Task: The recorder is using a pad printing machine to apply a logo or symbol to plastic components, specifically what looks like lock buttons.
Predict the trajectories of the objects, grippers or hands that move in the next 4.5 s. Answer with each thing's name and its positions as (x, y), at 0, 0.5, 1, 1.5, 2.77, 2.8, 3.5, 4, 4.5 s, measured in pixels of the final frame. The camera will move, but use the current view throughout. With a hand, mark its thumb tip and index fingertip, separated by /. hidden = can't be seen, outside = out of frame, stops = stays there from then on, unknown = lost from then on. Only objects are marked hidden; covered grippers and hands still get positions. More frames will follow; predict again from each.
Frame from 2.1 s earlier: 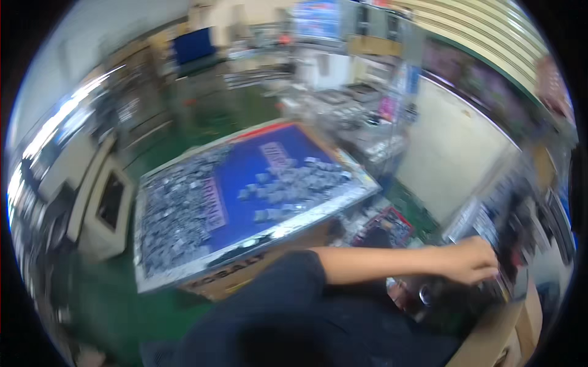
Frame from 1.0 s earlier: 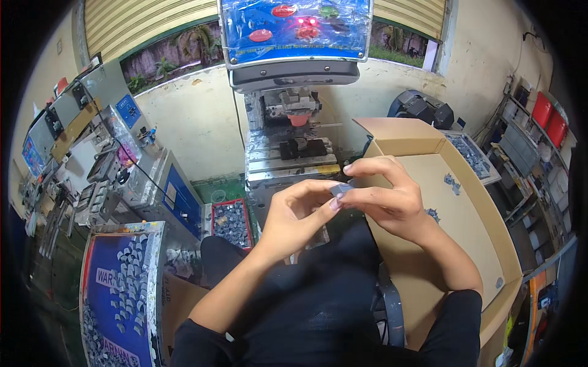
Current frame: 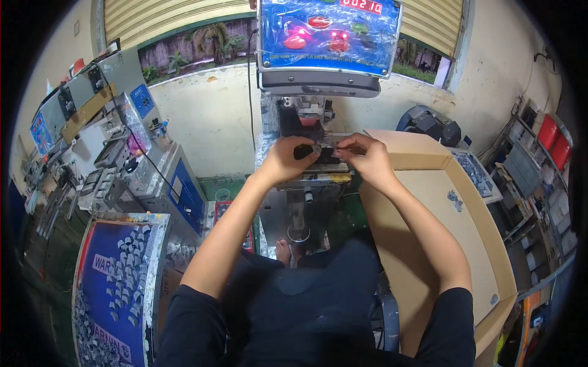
gray plastic lock button: (337, 151) (322, 146) (381, 145) stops
gray plastic lock button: (318, 147) (312, 137) (328, 167) (337, 209) (335, 212) (335, 212) (339, 219) (349, 211) (361, 177)
left hand: (317, 155)/(311, 142) (309, 135)/(305, 137) (324, 176)/(331, 148) (321, 216)/(351, 183) (320, 221)/(347, 182) (321, 221)/(347, 181) (325, 235)/(336, 168) (334, 231)/(346, 170) (350, 191)/(357, 162)
right hand: (339, 152)/(342, 146) (324, 153)/(325, 147) (355, 181)/(360, 149) unknown

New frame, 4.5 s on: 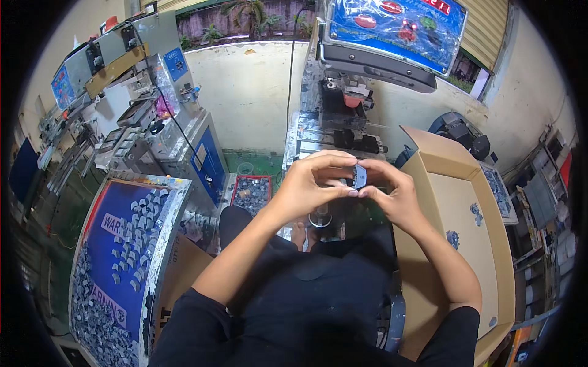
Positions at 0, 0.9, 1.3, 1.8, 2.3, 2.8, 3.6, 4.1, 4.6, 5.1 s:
gray plastic lock button: (357, 137) (335, 128) (334, 114) (300, 125) (323, 119) (334, 129) (339, 127) (334, 119) (335, 125) (342, 127)
gray plastic lock button: (359, 177) (347, 137) (350, 133) (353, 136) (353, 136) (353, 136) (353, 136) (353, 136) (353, 136) (352, 129)
left hand: (348, 191)/(355, 163) (340, 131)/(332, 123) (334, 113)/(327, 112) (302, 132)/(300, 122) (324, 122)/(316, 113) (331, 134)/(326, 118) (338, 138)/(333, 120) (335, 133)/(328, 114) (336, 138)/(326, 116) (343, 142)/(332, 120)
right hand: (360, 192)/(361, 163) (351, 143)/(350, 132) (353, 143)/(352, 132) (365, 186)/(364, 171) (421, 361)/outside (411, 351)/outside (436, 337)/(393, 363) (439, 336)/(396, 361) (403, 133)/(383, 148) (359, 149)/(353, 134)

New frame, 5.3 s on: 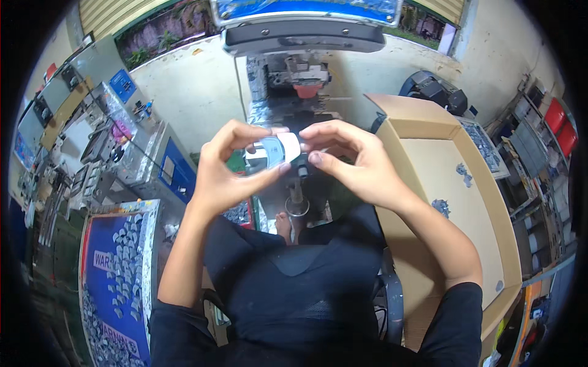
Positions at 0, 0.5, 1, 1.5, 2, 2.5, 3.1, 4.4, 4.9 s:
gray plastic lock button: (270, 151) (255, 213) (264, 220) (263, 236) (265, 235) (266, 225) (229, 235) (219, 248) (201, 203)
gray plastic lock button: (289, 147) (278, 214) (287, 234) (287, 248) (289, 249) (283, 233) (177, 234) (147, 214) hidden
left hand: (283, 166)/(267, 135) (259, 239)/(252, 189) (263, 251)/(264, 190) (259, 260)/(266, 205) (263, 264)/(269, 209) (265, 249)/(264, 206) (244, 237)/(237, 225) (229, 251)/(220, 238) (215, 218)/(194, 191)
right hand: (310, 159)/(302, 135) (295, 220)/(296, 185) (302, 239)/(309, 202) (297, 249)/(304, 215) (299, 248)/(307, 215) (294, 249)/(290, 203) (196, 232)/(180, 220) (151, 216)/(150, 206) (214, 206)/(198, 186)

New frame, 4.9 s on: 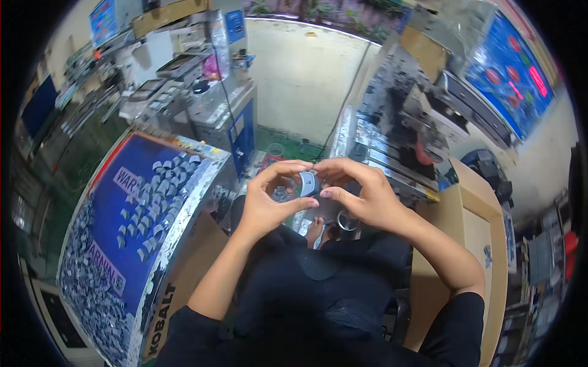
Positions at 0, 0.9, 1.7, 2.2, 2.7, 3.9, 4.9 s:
gray plastic lock button: (309, 183) (419, 159) (416, 154) (412, 152) (406, 152) (413, 156) (415, 154)
gray plastic lock button: hidden hidden hidden hidden hidden (460, 238) (466, 185)
left hand: (315, 204)/(305, 169) (410, 173)/(411, 144) (415, 160)/(411, 147) (411, 158)/(409, 146) (405, 155)/(405, 145) (415, 169)/(400, 133) (417, 166)/(409, 144)
right hand: (326, 194)/(319, 168) (421, 166)/(423, 154) (417, 161)/(418, 152) (422, 168)/(419, 152) (486, 245)/(491, 244) (452, 234)/(454, 229) (467, 180)/(462, 176)

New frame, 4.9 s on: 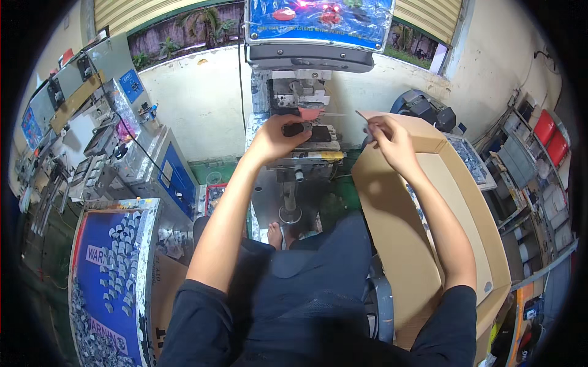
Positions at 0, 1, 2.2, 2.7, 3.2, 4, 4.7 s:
gray plastic lock button: (308, 127) (289, 115) (245, 212) (257, 220) (221, 151) hidden hidden
gray plastic lock button: (375, 129) (305, 124) (311, 126) (310, 127) (317, 126) (304, 129) (304, 129)
left hand: (310, 137)/(298, 121) (296, 117)/(282, 113) (228, 234)/(250, 184) (242, 237)/(262, 196) (213, 162)/(218, 146) (206, 220)/(195, 215) (249, 114)/(255, 114)
right hand: (372, 124)/(368, 123) (304, 121)/(307, 121) (311, 131)/(312, 122) (313, 131)/(316, 131) (318, 132)/(322, 133) (364, 112)/(364, 116) (406, 185)/(417, 196)

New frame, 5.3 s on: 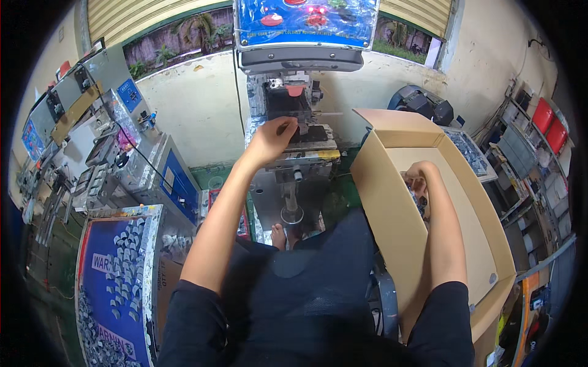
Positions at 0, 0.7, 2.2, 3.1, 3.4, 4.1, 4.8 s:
gray plastic lock button: (302, 128) (301, 130) (264, 129) (236, 224) (241, 230) (253, 238) (253, 173)
gray plastic lock button: (410, 180) (374, 120) (305, 131) stops
left hand: (297, 125)/(295, 121) (301, 134)/(293, 121) (259, 133)/(259, 124) (214, 243)/(232, 202) (217, 246)/(237, 208) (224, 255)/(249, 215) (241, 183)/(243, 155)
right hand: (402, 180)/(410, 187) (368, 122)/(369, 117) (322, 156)/(311, 138) (331, 173)/(320, 147) unknown

